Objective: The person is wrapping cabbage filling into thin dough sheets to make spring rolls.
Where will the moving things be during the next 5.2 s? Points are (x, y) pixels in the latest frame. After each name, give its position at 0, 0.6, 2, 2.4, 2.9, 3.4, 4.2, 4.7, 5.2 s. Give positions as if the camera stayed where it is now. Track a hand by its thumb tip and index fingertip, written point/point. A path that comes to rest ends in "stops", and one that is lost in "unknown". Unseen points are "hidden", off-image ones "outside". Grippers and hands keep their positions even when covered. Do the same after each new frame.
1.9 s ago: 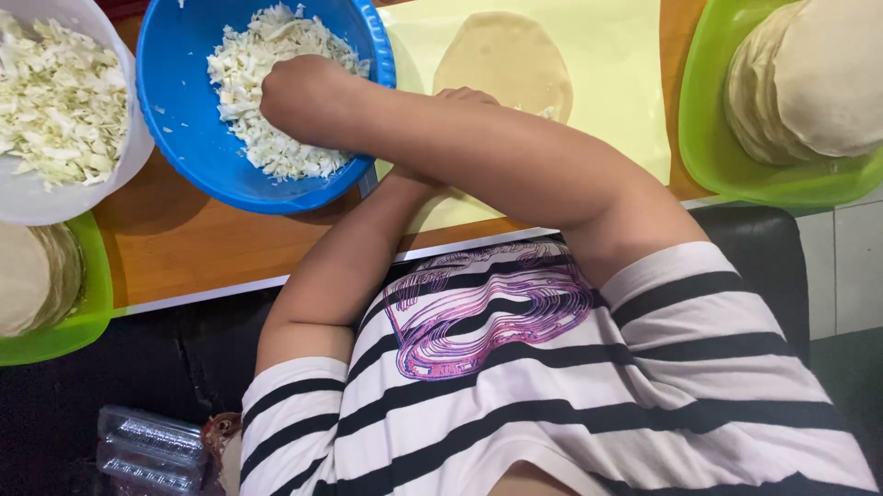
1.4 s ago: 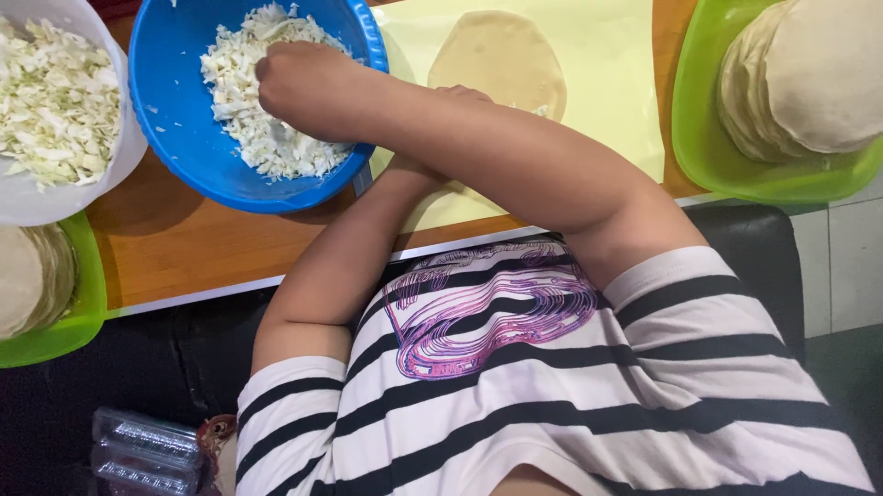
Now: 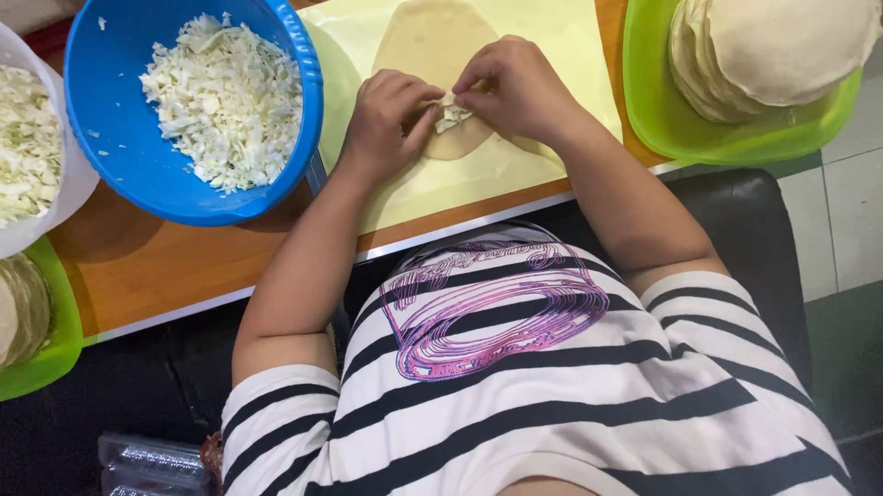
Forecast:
left hand: (434, 112)/(436, 98) (456, 138)/(450, 91) (463, 161)/(461, 101) (456, 122)/(456, 103) (443, 102)/(445, 63) (441, 101)/(446, 73) (427, 116)/(448, 79) (487, 154)/(476, 83) (493, 164)/(480, 90)
right hand: (462, 101)/(461, 91) (471, 93)/(459, 81) (480, 133)/(470, 124) (468, 115)/(458, 89) (464, 86)/(459, 74) (460, 80)/(458, 75) (463, 73)/outside (468, 66)/outside (483, 71)/outside

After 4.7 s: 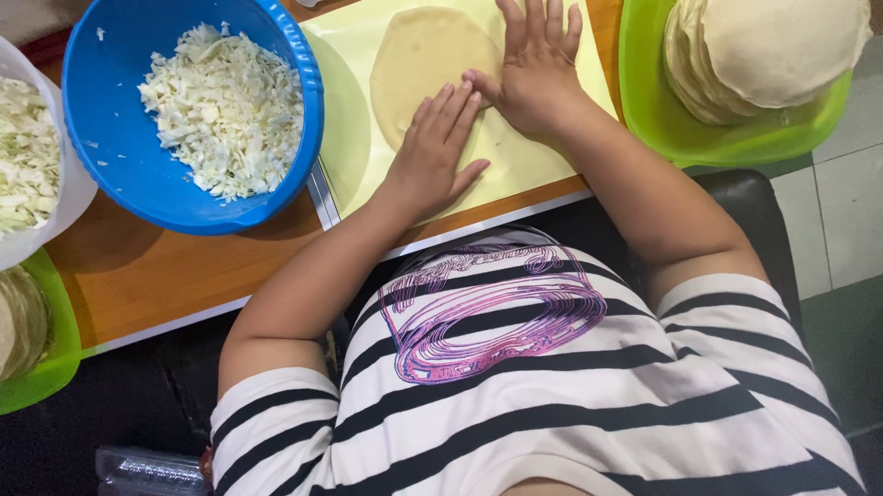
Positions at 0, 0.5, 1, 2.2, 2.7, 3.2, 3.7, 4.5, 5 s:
thin round dough wrapper: (436, 72) (437, 72) (437, 74) (433, 74) (423, 67) (419, 53) (435, 95) stops
left hand: (487, 162)/(476, 92) (493, 171)/(480, 99) (495, 171)/(485, 103) (491, 164)/(475, 94) (449, 144)/(440, 74) (435, 109)/(442, 66) (440, 48)/(459, 31) (413, 45)/(424, 28) (427, 59)/(433, 24)
right hand: (468, 75)/outside (482, 80)/(523, 8) (498, 84)/(489, 76) (485, 87)/(493, 68) (460, 120)/(455, 101) (458, 123)/(452, 101) (456, 120)/(451, 104) (455, 124)/(446, 108) (451, 122)/(447, 101)

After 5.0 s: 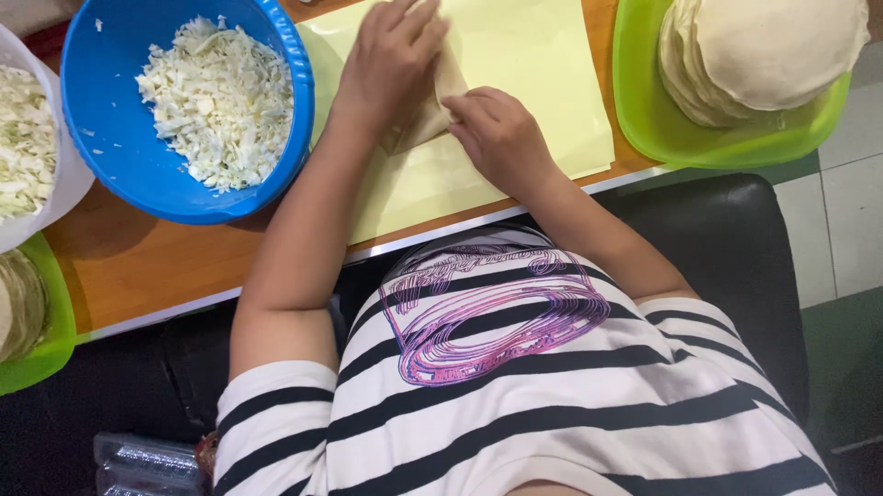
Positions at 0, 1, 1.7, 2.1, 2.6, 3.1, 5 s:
thin round dough wrapper: (433, 94) (421, 65) (419, 77) (421, 74) (429, 68) (434, 72) (437, 83)
left hand: (429, 61)/(436, 27) (437, 138)/(433, 81) (399, 153)/(402, 134) (419, 142)/(417, 118) (441, 136)/(425, 100) (420, 127)/(422, 87) (429, 21)/outside
right hand: (452, 126)/(449, 104) (455, 120)/(447, 97) (442, 134)/(431, 119) (445, 133)/(436, 102) (446, 140)/(442, 92) (457, 130)/(449, 119) (457, 120)/(448, 100)

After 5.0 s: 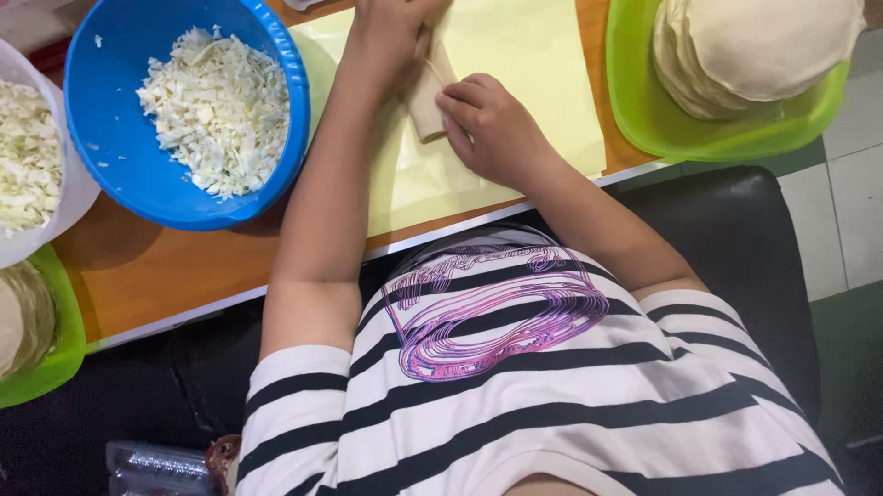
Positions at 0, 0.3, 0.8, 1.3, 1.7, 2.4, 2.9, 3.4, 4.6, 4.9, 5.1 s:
thin round dough wrapper: (428, 85) (428, 86) (424, 84) (425, 84) (426, 85) (426, 82) (440, 90) (418, 68) (423, 80) stops
left hand: (419, 25)/outside (416, 43)/(420, 29) (413, 39)/(425, 26) (412, 43)/(427, 38) (426, 44)/(426, 31) (411, 22)/(412, 7) (444, 99)/(439, 40) (422, 118)/(425, 89) (408, 95)/(413, 85) (405, 81)/(400, 81) (407, 78)/(400, 76)
right hand: (449, 121)/(439, 101) (449, 124)/(439, 109) (449, 123)/(440, 109) (449, 122)/(440, 109) (450, 122)/(441, 108) (450, 121)/(439, 107) (448, 121)/(443, 112) (449, 120)/(438, 105) (445, 81)/(436, 74) (442, 68)/(434, 54) (444, 70)/(438, 59)

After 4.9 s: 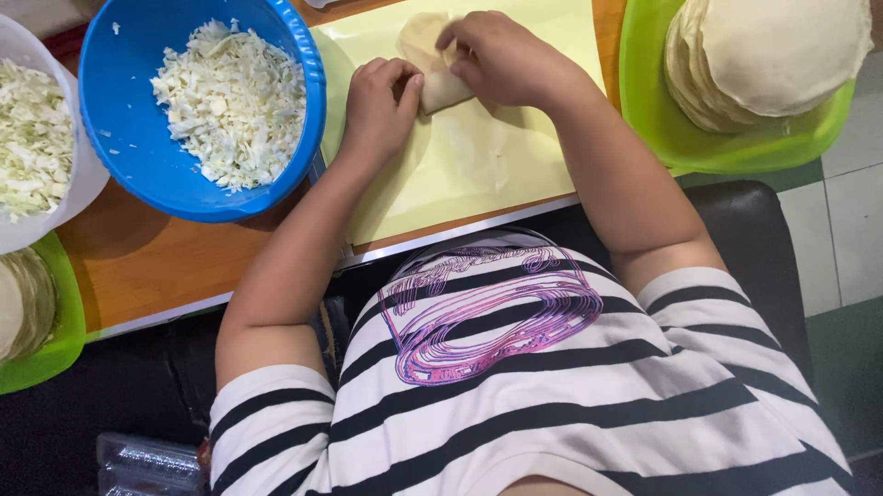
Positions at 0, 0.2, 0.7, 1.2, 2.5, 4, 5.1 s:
thin round dough wrapper: (437, 77) (437, 78) (445, 78) (447, 85) (443, 60) (436, 81) (430, 74)
left hand: (419, 79)/(413, 79) (421, 77)/(413, 74) (425, 85)/(420, 70) (444, 133)/(442, 89) (432, 94)/(417, 52) (440, 101)/(434, 53) (428, 85)/(428, 58)
right hand: (457, 67)/(449, 53) (459, 69)/(454, 59) (462, 107)/(451, 60) (465, 116)/(451, 84) (460, 57)/(459, 23) (469, 53)/(442, 41) (459, 56)/(447, 50)

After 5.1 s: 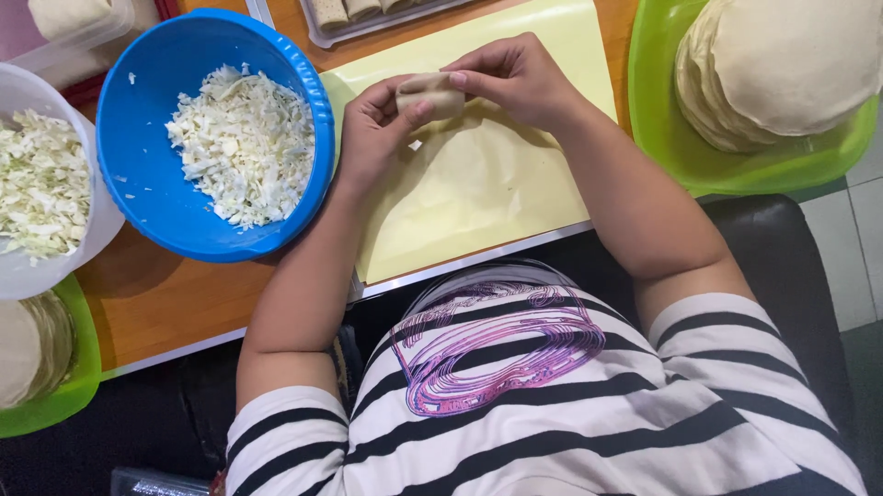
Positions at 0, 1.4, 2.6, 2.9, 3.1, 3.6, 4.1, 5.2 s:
thin round dough wrapper: (430, 96) (438, 102) (432, 91) (438, 89) (437, 90) (442, 92) (438, 97) (440, 77)
left hand: (428, 107)/(428, 82) (416, 93)/(420, 86) (413, 90)/(413, 57) (422, 100)/(425, 61) (443, 121)/(429, 62) (441, 120)/(430, 69) (438, 119)/(420, 72) (437, 108)/(426, 67)
right hand: (457, 79)/(445, 73) (459, 95)/(440, 77) (446, 127)/(435, 53) (444, 117)/(443, 57) (444, 114)/(447, 64) (447, 119)/(439, 52) (452, 104)/(440, 81) (449, 83)/(442, 61)

